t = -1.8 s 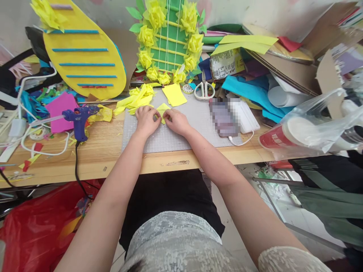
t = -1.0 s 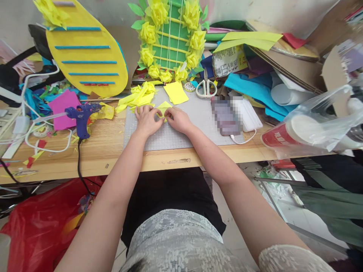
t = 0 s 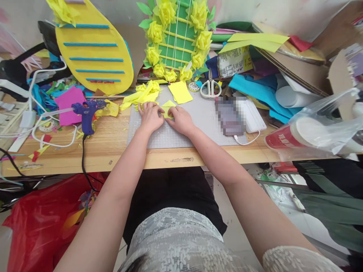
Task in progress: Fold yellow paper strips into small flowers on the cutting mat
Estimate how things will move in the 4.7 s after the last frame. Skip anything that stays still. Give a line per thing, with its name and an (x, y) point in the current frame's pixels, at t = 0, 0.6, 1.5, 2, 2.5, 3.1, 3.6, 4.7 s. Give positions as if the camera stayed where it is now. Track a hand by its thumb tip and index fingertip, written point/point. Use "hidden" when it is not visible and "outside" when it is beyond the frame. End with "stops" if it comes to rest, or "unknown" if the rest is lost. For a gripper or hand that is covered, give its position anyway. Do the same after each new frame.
left hand: (161, 115)/(164, 115) (159, 114)/(164, 101) (159, 115)/(163, 103) (162, 114)/(167, 108) (164, 114)/(161, 101) (162, 114)/(161, 102) (165, 114)/(167, 114) (164, 114)/(164, 111)
right hand: (166, 118)/(167, 115) (168, 120)/(163, 117) (178, 114)/(169, 111) (178, 115)/(172, 110) (175, 113)/(174, 107) (175, 113)/(174, 106) (176, 111)/(173, 110) (168, 112)/(174, 107)

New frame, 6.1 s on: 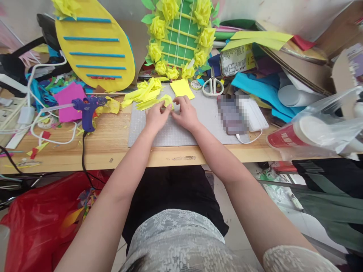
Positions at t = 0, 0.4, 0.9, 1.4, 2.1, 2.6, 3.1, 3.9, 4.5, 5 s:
yellow tissue paper piece: (167, 100) (168, 103) (170, 110) stops
left hand: (169, 105)/(167, 104) (163, 113)/(165, 100) (162, 112)/(166, 104) (164, 113)/(166, 106) (164, 111)/(164, 105) (164, 111)/(164, 105) (163, 112)/(163, 104) (167, 111)/(167, 112) (164, 112)/(166, 112) (163, 113)/(166, 104)
right hand: (172, 110)/(172, 103) (174, 107)/(170, 105) (178, 111)/(172, 110) (178, 113)/(175, 109) (176, 110)/(176, 106) (177, 110)/(176, 106) (177, 111)/(176, 107) (177, 109)/(175, 107) (181, 109)/(176, 106) (180, 111)/(175, 105)

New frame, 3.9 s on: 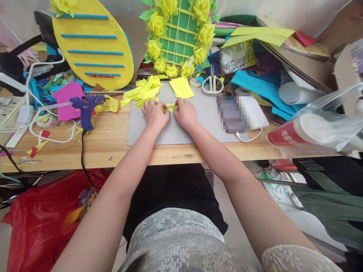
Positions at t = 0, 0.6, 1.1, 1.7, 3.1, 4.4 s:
left hand: (166, 109)/(166, 110) (163, 110)/(165, 110) (163, 112)/(165, 102) (166, 109)/(168, 105) (169, 106)/(166, 102) (173, 106)/(171, 103)
right hand: (176, 107)/(175, 105) (180, 107)/(175, 104) (180, 110)/(174, 103) (177, 111)/(171, 102) (172, 105)/(177, 99) (176, 97)/(182, 91)

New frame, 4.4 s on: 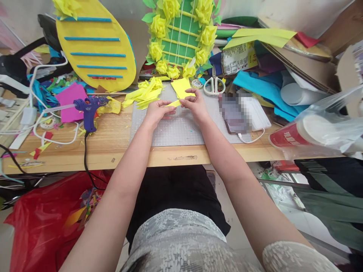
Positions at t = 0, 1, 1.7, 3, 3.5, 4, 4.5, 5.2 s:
left hand: (175, 107)/(173, 104) (175, 107)/(172, 105) (175, 102)/(174, 105) (176, 103)/(170, 112) (178, 108)/(172, 105) (173, 107)/(168, 104) (173, 107)/(168, 104) (174, 110)/(170, 106)
right hand: (178, 98)/(184, 92) (187, 89)/(190, 88) (177, 98)/(185, 92) (183, 95)/(192, 90) (180, 97)/(189, 92) (233, 104)/(235, 94) (223, 95)/(226, 88) (177, 98)/(187, 96)

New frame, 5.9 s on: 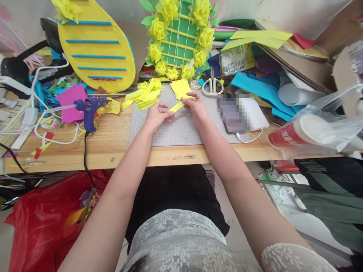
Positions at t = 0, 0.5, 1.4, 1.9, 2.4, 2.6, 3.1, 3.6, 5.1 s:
yellow tissue paper piece: (176, 107) (164, 99) (146, 96) (146, 96) (146, 96) (146, 96) (146, 96) hidden hidden
yellow tissue paper piece: hidden hidden (181, 89) (181, 88) (183, 91) (182, 91) (184, 93) (174, 101) (175, 112)
left hand: (174, 113)/(167, 108) (156, 104)/(149, 99) (157, 109)/(155, 97) (161, 113)/(162, 102) (160, 112)/(163, 105) (160, 112)/(164, 106) (160, 112)/(164, 106) (160, 114)/(161, 95) (165, 114)/(164, 103)
right hand: (178, 97)/(186, 95) (180, 94)/(181, 96) (179, 105)/(179, 98) (185, 100)/(183, 96) (190, 103)/(189, 101) (191, 102)/(190, 102) (190, 104)/(194, 103) (184, 110)/(185, 109) (184, 111)/(187, 103)

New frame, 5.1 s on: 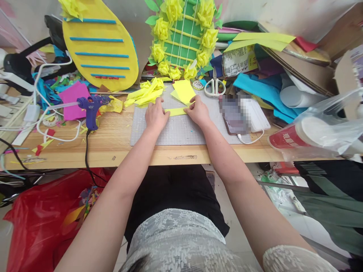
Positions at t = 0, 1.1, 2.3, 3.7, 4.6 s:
left hand: (166, 113)/(166, 103) (177, 114)/(172, 113) (166, 115)/(170, 106) (172, 111)/(168, 104) (166, 115)/(164, 103)
right hand: (186, 111)/(188, 103) (181, 114)/(185, 108) (183, 113)/(175, 108) (181, 111)/(178, 108) (176, 117)/(174, 114)

